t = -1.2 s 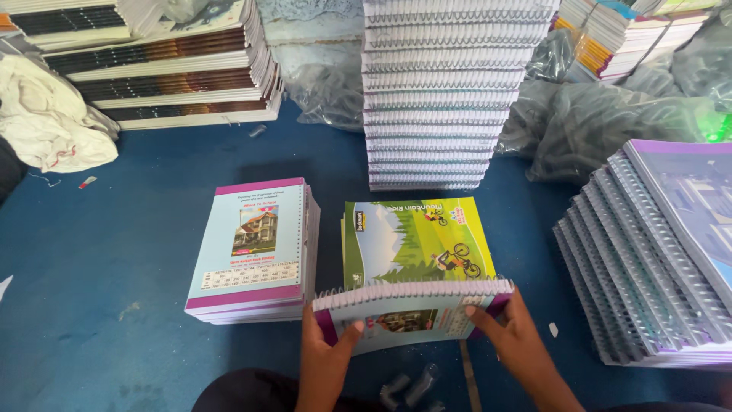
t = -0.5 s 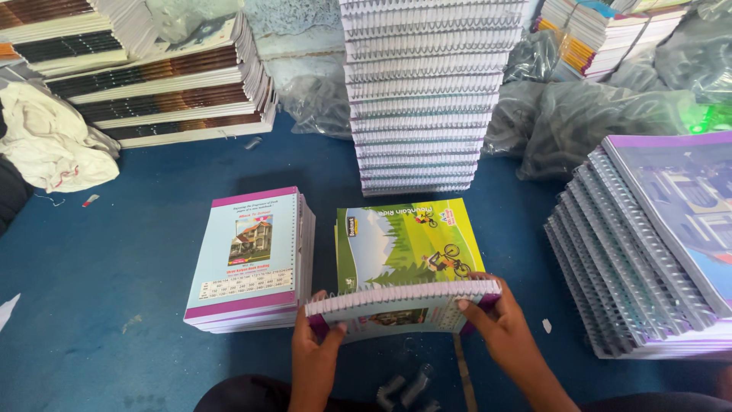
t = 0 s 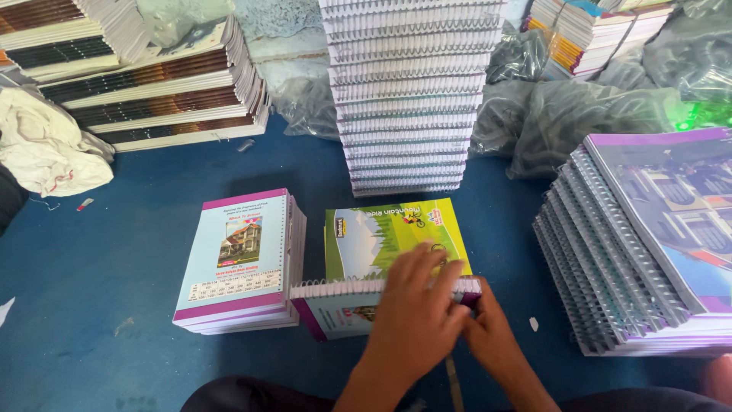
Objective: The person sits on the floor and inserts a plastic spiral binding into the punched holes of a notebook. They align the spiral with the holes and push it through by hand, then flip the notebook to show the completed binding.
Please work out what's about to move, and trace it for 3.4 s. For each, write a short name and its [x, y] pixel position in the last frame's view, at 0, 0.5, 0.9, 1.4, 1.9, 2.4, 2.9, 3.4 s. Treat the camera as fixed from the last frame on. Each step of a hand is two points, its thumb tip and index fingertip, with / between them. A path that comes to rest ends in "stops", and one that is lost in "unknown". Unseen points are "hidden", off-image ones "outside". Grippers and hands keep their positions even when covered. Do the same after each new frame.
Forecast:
left hand: [457, 308]/[456, 266] [484, 293]/[481, 272] [481, 289]/[478, 272] [476, 287]/[475, 272] [475, 286]/[480, 277] [474, 279]/[476, 270] [478, 284]/[476, 271] [465, 301]/[473, 265]
right hand: [454, 310]/[453, 285] [463, 306]/[468, 276] [485, 286]/[472, 281] [484, 290]/[473, 290] [486, 280]/[475, 280] [490, 271]/[479, 273] [488, 273]/[482, 278] [471, 304]/[466, 267]

